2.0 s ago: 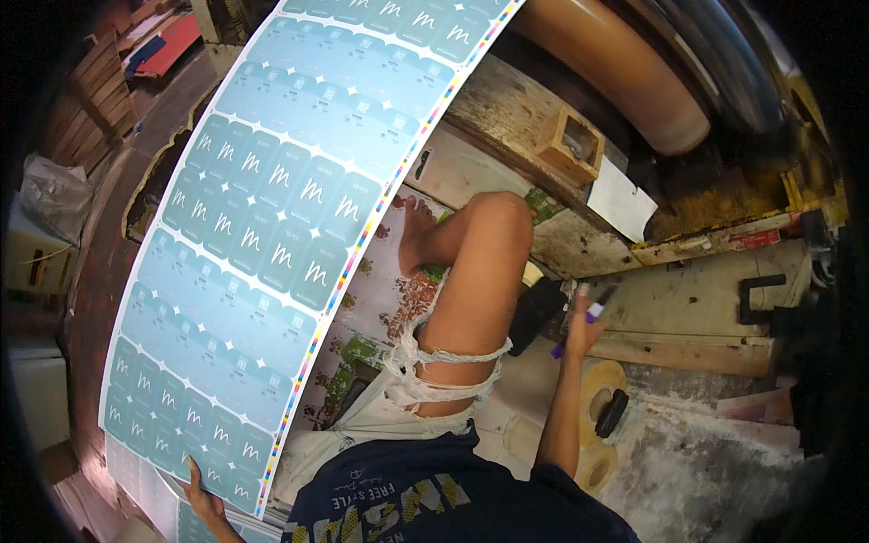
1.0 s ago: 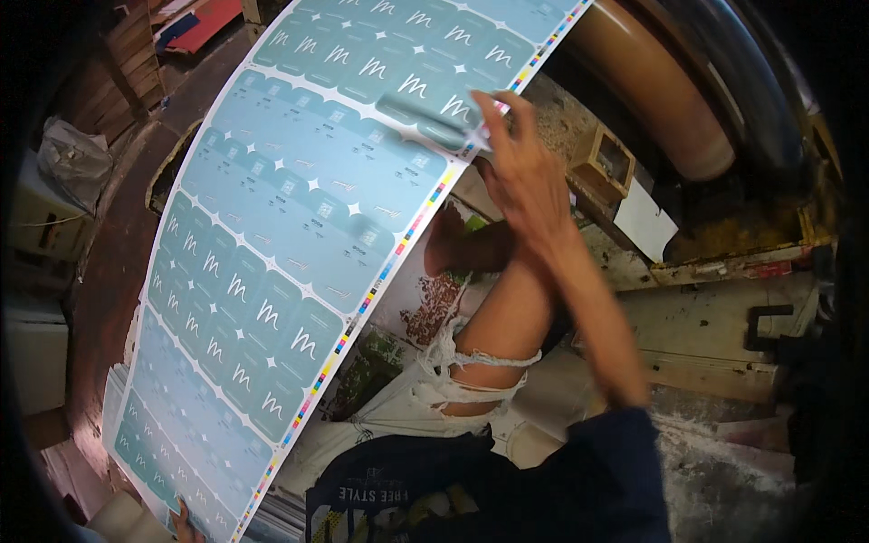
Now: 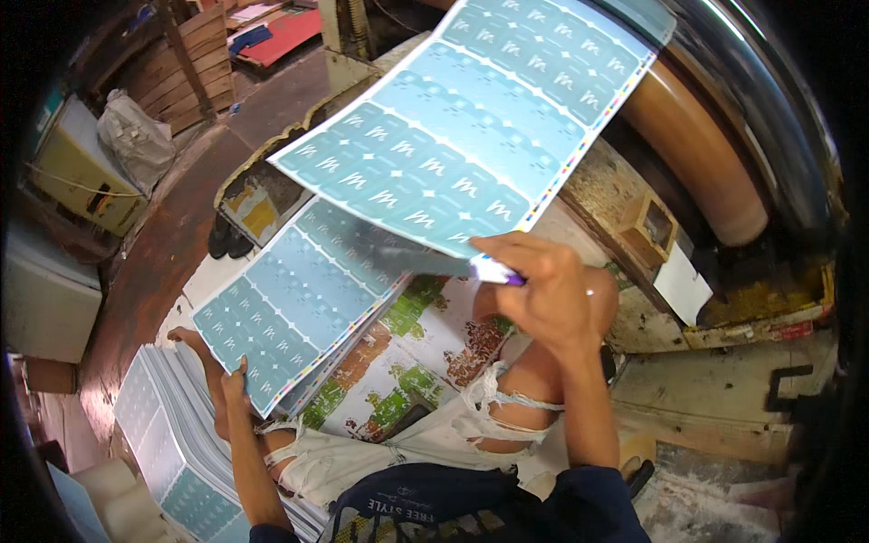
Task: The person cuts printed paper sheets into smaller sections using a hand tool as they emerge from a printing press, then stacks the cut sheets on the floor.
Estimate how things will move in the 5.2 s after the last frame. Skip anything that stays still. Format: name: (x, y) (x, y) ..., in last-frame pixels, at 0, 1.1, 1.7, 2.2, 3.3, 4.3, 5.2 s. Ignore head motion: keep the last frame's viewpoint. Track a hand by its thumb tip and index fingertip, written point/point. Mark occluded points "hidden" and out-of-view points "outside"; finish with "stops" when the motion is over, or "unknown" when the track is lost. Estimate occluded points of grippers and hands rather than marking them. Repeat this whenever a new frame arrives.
purple-handled knife: (472, 269) (667, 338) (669, 224) (623, 165) (559, 128) (407, 249) (600, 415)
teal and blue printed sheet: (310, 285) hidden hidden hidden (455, 164) hidden hidden
teal and blue printed sheet: (475, 122) (451, 137) (398, 220) (380, 258) (327, 289) (315, 299) hidden
teal and blue printed sheet: hidden hidden (578, 47) (569, 56) (562, 60) (483, 137) (392, 179)
left hand: (242, 358)/(235, 357) (281, 312)/(271, 297) (245, 381)/(231, 367) (239, 411)/(224, 397) (215, 425)/(206, 419) (310, 395)/(261, 362) (276, 308)/(276, 295)
right hand: (504, 276)/(480, 244) (648, 328)/(657, 342) (676, 213)/(672, 206) (616, 157)/(615, 152) (552, 139)/(554, 135) (437, 252)/(431, 252) (577, 392)/(599, 398)

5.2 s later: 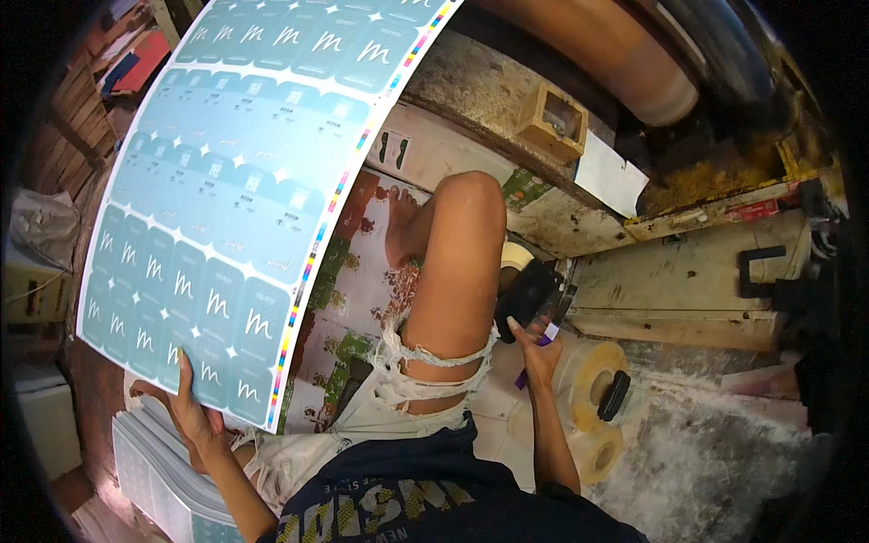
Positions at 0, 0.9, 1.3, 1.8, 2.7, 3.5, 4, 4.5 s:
purple-handled knife: (547, 337) (560, 281) (499, 53) (487, 41) (360, 80) (308, 179) (322, 332) (602, 248)
teal and blue printed sheet: (244, 170) (258, 206) (267, 229) (262, 262) (229, 283) (232, 298) (200, 341) hidden
teal and blue printed sheet: hidden outside outside outside outside (341, 46) (324, 116) (283, 129)
left hand: (185, 358)/(182, 340) (212, 421)/(196, 410) (212, 440)/(197, 430) (227, 469)/(213, 461) (199, 423)/(192, 423) (274, 383)/(211, 384) (196, 287)/(218, 257) (203, 357)/(194, 340)
right hand: (516, 321)/(542, 318) (534, 276)/(558, 276) (507, 40)/(494, 38) (494, 44)/(489, 12) (372, 97)/(368, 89) (331, 174)/(313, 163) (335, 319)/(310, 286) (569, 240)/(582, 240)

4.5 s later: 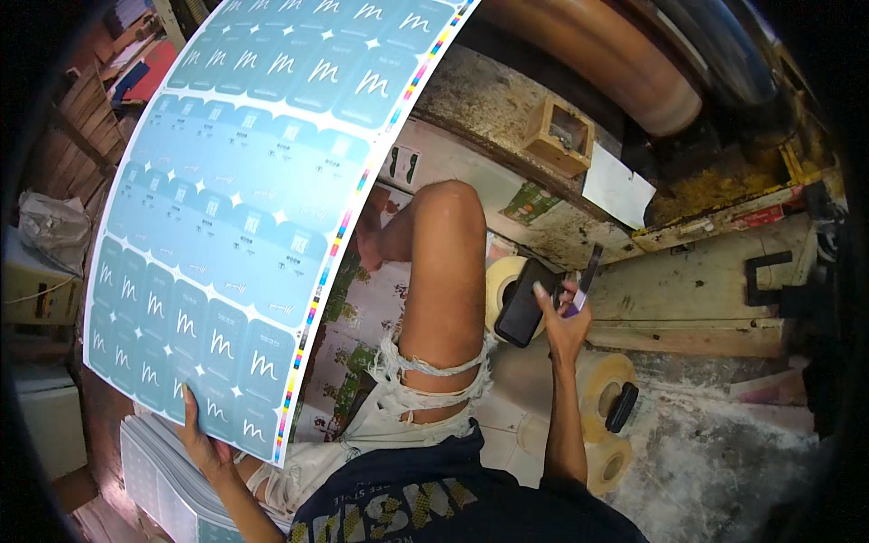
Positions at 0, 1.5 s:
purple-handled knife: (578, 296) (580, 263)
teal and blue printed sheet: (251, 183) (207, 276)
left hand: (188, 393)/(182, 375) (188, 472)/(181, 465)
right hand: (540, 289)/(558, 286) (586, 241)/(580, 240)

